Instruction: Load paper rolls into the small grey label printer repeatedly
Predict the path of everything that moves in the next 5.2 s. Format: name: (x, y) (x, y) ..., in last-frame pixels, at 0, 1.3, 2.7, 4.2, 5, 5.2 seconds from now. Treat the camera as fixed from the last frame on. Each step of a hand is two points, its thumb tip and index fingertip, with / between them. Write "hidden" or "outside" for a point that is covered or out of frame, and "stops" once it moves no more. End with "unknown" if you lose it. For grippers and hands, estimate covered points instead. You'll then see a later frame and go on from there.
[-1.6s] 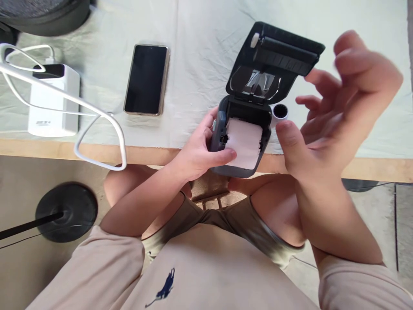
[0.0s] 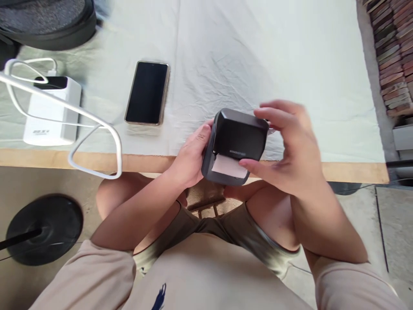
small grey label printer: (235, 146) (241, 141) (232, 135) (238, 141) (237, 141) (234, 142)
thin paper roll with wide black core: (269, 125) (269, 125) (291, 114) (236, 162) (236, 161) (229, 161)
white paper roll with narrow core: (230, 166) (319, 108) hidden hidden (301, 115) (301, 115)
left hand: (211, 119)/(225, 123) (234, 128)/(235, 121) (220, 122)/(226, 113) (236, 154)/(228, 124) (221, 121)/(227, 126) (212, 116)/(223, 126)
right hand: (237, 159)/(249, 118) (290, 114)/(299, 103) (286, 122)/(280, 93) (263, 135)/(264, 106) unknown

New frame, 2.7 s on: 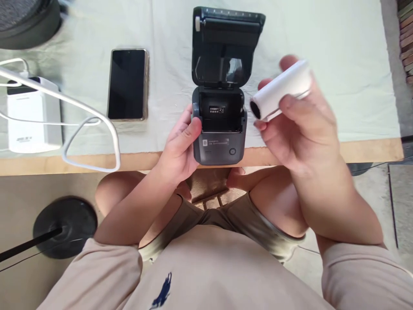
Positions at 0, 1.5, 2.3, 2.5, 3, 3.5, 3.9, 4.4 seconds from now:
small grey label printer: (219, 123) (225, 129) (225, 129) (222, 131) (227, 126) (231, 127) (224, 124) (217, 122)
thin paper roll with wide black core: (281, 90) (225, 153) (226, 152) (220, 152) (226, 134) (236, 128) (339, 80) (256, 105)
left hand: (203, 110)/(210, 99) (223, 144)/(214, 111) (205, 109)/(214, 114) (197, 104)/(210, 115) (202, 102)/(222, 115) (224, 126)/(224, 116) (209, 114)/(214, 113) (202, 114)/(209, 115)
right hand: (276, 102)/(269, 66) (249, 119)/(249, 85) unknown

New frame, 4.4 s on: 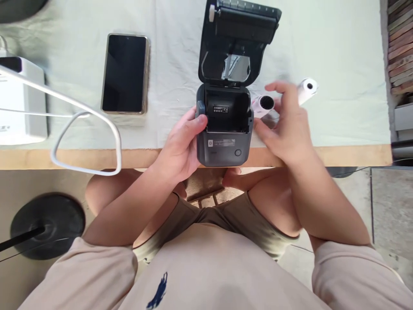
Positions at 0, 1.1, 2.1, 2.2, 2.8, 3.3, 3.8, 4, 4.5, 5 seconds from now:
small grey label printer: (225, 121) (231, 123) (234, 124) (232, 130) (229, 133) (229, 135) (234, 130) (235, 132) (233, 134) (225, 122)
white paper roll with narrow core: (306, 90) hidden (232, 140) (229, 155) (221, 162) (221, 160) (234, 137) (236, 132) (240, 137) (338, 73)
left hand: (209, 111)/(216, 113) (224, 118)/(223, 108) (232, 146)/(222, 118) (230, 144)/(221, 115) (228, 127)/(222, 113) (211, 101)/(219, 115) (210, 99)/(224, 119) (222, 116)/(228, 117) (234, 133)/(234, 121) (203, 102)/(213, 109)

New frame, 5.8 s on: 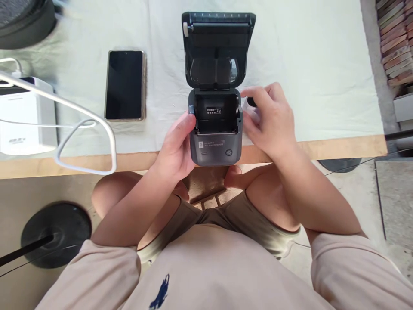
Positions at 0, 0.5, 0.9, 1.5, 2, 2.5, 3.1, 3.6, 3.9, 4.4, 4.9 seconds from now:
small grey label printer: (216, 123) (216, 123) (219, 124) (219, 125) (219, 127) (221, 133) (218, 137) (221, 132) (225, 128) (226, 131) (221, 127)
thin paper roll with wide black core: (250, 105) (329, 57) (340, 60) (228, 117) (215, 130) (216, 156) (213, 162) (221, 153) (222, 143) (230, 132) (338, 64)
white paper roll with narrow core: (291, 104) (275, 124) stops
left hand: (194, 112)/(201, 111) (196, 108)/(206, 112) (206, 111)/(211, 114) (215, 118)/(214, 113) (222, 136)/(212, 117) (217, 142)/(210, 111) (213, 125)/(220, 113) (197, 108)/(211, 113) (199, 105)/(219, 116) (218, 120)/(223, 114) (205, 111)/(214, 114)
right hand: (243, 115)/(240, 95) (315, 74)/(326, 5) (324, 85)/(363, 3) (239, 121)/(221, 108) (237, 132)/(236, 113) (242, 125)/(237, 90) (222, 139)/(210, 116) (232, 136)/(224, 103) (238, 120)/(251, 107) (233, 133)/(226, 120) (255, 107)/(257, 83)

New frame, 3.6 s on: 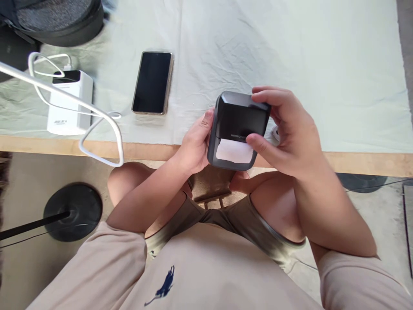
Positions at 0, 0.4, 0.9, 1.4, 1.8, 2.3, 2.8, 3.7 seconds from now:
thin paper roll with wide black core: (234, 152) (237, 141) (245, 132) (371, 71) (305, 95) (290, 109) stops
white paper roll with narrow core: (276, 133) (276, 133) (276, 133) (276, 133) (276, 133) (289, 124) (299, 106) (301, 94)
left hand: (215, 106)/(229, 113) (218, 104)/(236, 116) (236, 119)/(240, 114) (223, 109)/(232, 113) (223, 110)/(233, 112) (224, 108)/(235, 111) (224, 109)/(235, 111) (230, 115)/(228, 109)
right hand: (248, 136)/(244, 103) (256, 120)/(270, 109) (248, 134)/(242, 120) (273, 110)/(278, 86) (298, 105)/(312, 82) (292, 136)/(279, 126) (286, 115)/(298, 90) (295, 122)/(313, 78)

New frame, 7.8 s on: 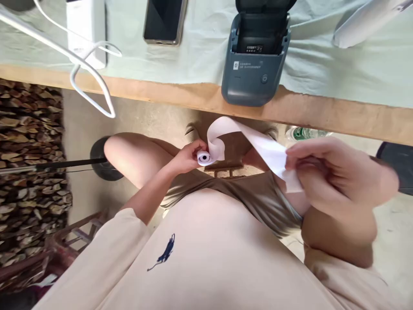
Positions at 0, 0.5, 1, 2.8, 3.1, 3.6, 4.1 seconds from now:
white paper roll with narrow core: (208, 155) (190, 155) (231, 137) (215, 171) (213, 164) (216, 154) (214, 116)
left hand: (213, 165)/(202, 153) (168, 151)/(200, 155) (238, 155)/(242, 127) unknown
right hand: (295, 163)/(279, 161) (275, 173)/(260, 167) (253, 141)/(233, 127) (215, 165)/(219, 156) (214, 167)/(216, 154) (216, 166)/(227, 147) (231, 152)/(240, 127)

